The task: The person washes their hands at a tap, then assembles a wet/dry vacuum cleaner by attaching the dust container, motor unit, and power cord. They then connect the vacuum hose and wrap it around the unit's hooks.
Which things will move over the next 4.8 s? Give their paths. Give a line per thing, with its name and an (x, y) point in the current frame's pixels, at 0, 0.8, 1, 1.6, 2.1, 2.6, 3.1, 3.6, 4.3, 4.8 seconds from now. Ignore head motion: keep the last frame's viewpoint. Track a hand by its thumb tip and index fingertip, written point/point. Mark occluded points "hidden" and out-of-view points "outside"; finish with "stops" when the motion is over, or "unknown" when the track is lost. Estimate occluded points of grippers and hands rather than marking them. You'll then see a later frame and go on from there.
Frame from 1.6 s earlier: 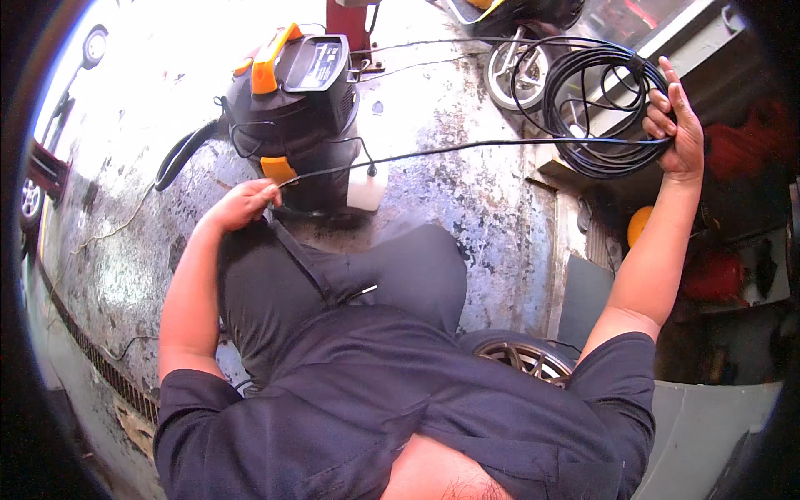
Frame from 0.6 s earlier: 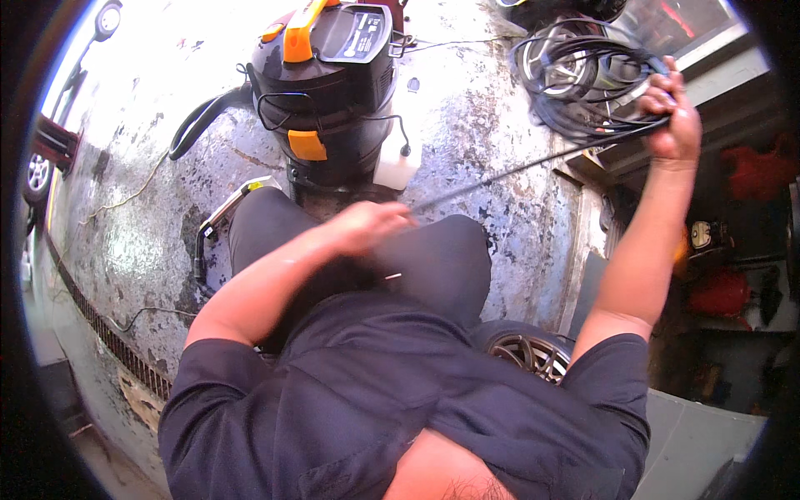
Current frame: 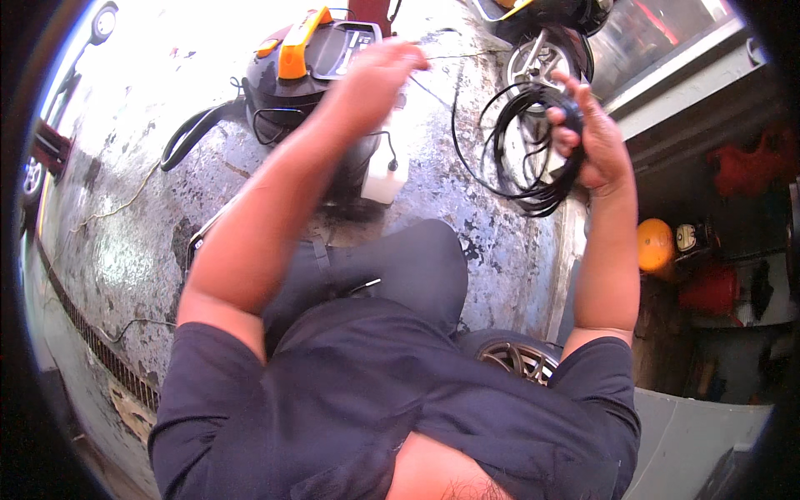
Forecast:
black and orange vacuum cleaner: (306, 97) (306, 97) (306, 97) (306, 97) (306, 97) (321, 105) (318, 99) (321, 103) (323, 109) (334, 122)
black power cord: (525, 147) (588, 102) (576, 120) (566, 161) (439, 123) (407, 76) (395, 99) (398, 99) (389, 99) (392, 90)
left hand: (413, 59)/(418, 68) (377, 218)/(382, 223) (447, 253)/(449, 212) (392, 160)/(389, 143) (466, 188)/(480, 183) (332, 51)/(316, 23) (328, 54)/(311, 26) (325, 54)/(311, 26) (385, 62)/(387, 58) (392, 63)/(401, 49)
right hand: (589, 85)/(557, 77) (663, 75)/(638, 46) (654, 81)/(624, 55) (593, 137)/(579, 111) (477, 110)/(472, 102) (387, 57)/(403, 46) (382, 58)/(416, 47) (409, 77)/(411, 62) (403, 57)/(411, 61) (384, 100)/(391, 76)

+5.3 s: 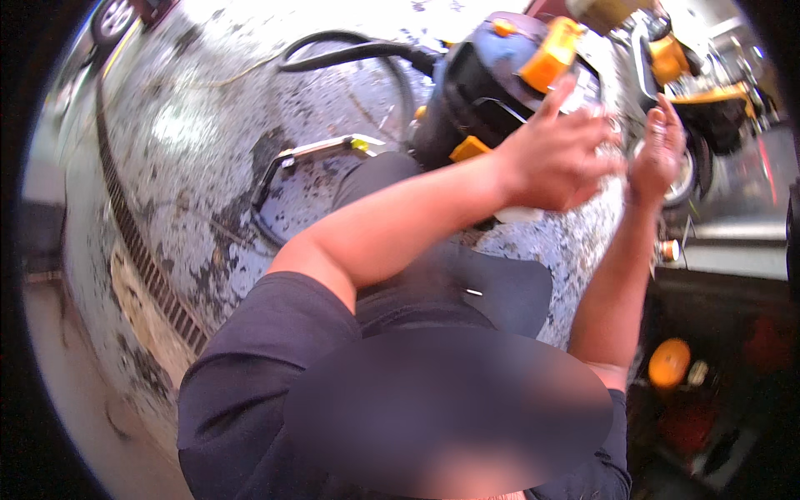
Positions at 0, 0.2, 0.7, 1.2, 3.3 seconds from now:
black and orange vacuum cleaner: (494, 100) (491, 114) (459, 91) (513, 127) (603, 184)
black power cord: (619, 205) (634, 231) stops
black ribbed vacuum hose with nozzle: (402, 87) (402, 87) (402, 87) (376, 155) (557, 10)
left hand: (592, 185)/(621, 164) (404, 179)/(407, 159) (292, 241)/(278, 261) (245, 212)/(237, 222) outside
right hand: (654, 111)/(660, 96) (590, 61)/(602, 47) (539, 65)/(579, 50) (602, 137)/(628, 98) unknown

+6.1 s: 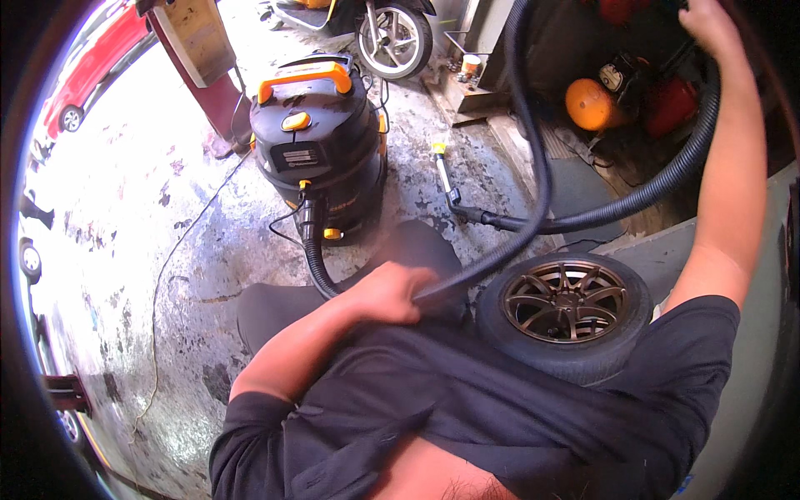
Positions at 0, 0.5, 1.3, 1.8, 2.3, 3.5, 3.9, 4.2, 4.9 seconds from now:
black ribbed vacuum hose with nozzle: (540, 175) (428, 124) (387, 75) outside (396, 69) (456, 132) (418, 124) (330, 120) (294, 221)
left hand: (411, 311)/(428, 280) (246, 227)/(239, 204) (195, 223)/(203, 191) (217, 127)/(191, 109) (234, 177)/(214, 161) (280, 317)/(281, 290) (128, 411)/(124, 375) (88, 424)/(90, 408) (141, 397)/(134, 383)
right hand: (668, 19)/outside (573, 101)/(513, 101) (442, 177)/(467, 166) (453, 12)/outside (427, 86)/(415, 54) (461, 58)/(478, 51) (430, 39)/(439, 35) (377, 24)/(388, 20) (356, 54)/(375, 29)

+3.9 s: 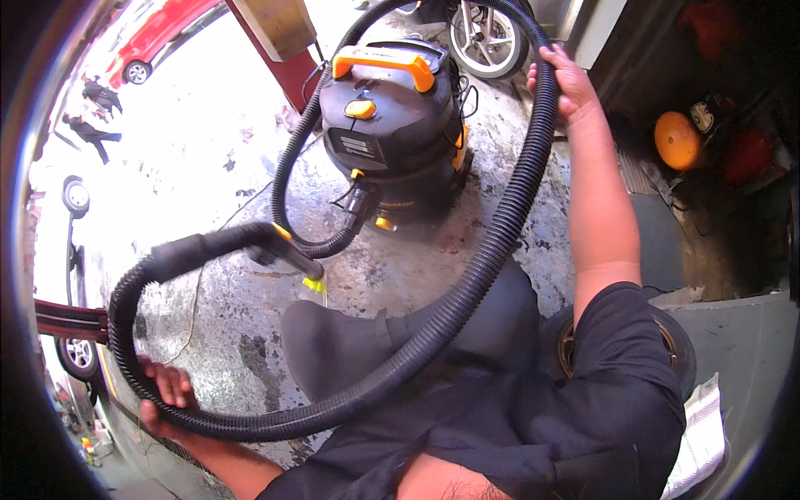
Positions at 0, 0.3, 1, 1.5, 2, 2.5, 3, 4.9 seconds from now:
black and orange vacuum cleaner: (394, 131) (394, 131) (394, 131) (394, 131) (394, 131) (378, 124) (396, 112) (385, 121)
black ribbed vacuum hose with nozzle: (531, 162) (423, 131) (365, 237) (273, 361) (362, 252) (424, 250) (477, 221) (443, 108)
left hand: (151, 397)/(153, 360) (106, 387)/(111, 373) (168, 370)/(164, 353) (98, 425)/(58, 340) (226, 173)/(209, 138) (306, 198)/(268, 152) (388, 175)/(363, 128) (374, 115)/(361, 116)
right hand: (541, 47)/(549, 43) (482, 19)/(493, 16) (456, 50)/(479, 24) (238, 22)/outside outside (489, 29)/(494, 15) (507, 46)/(507, 39) (371, 70)/(377, 73)

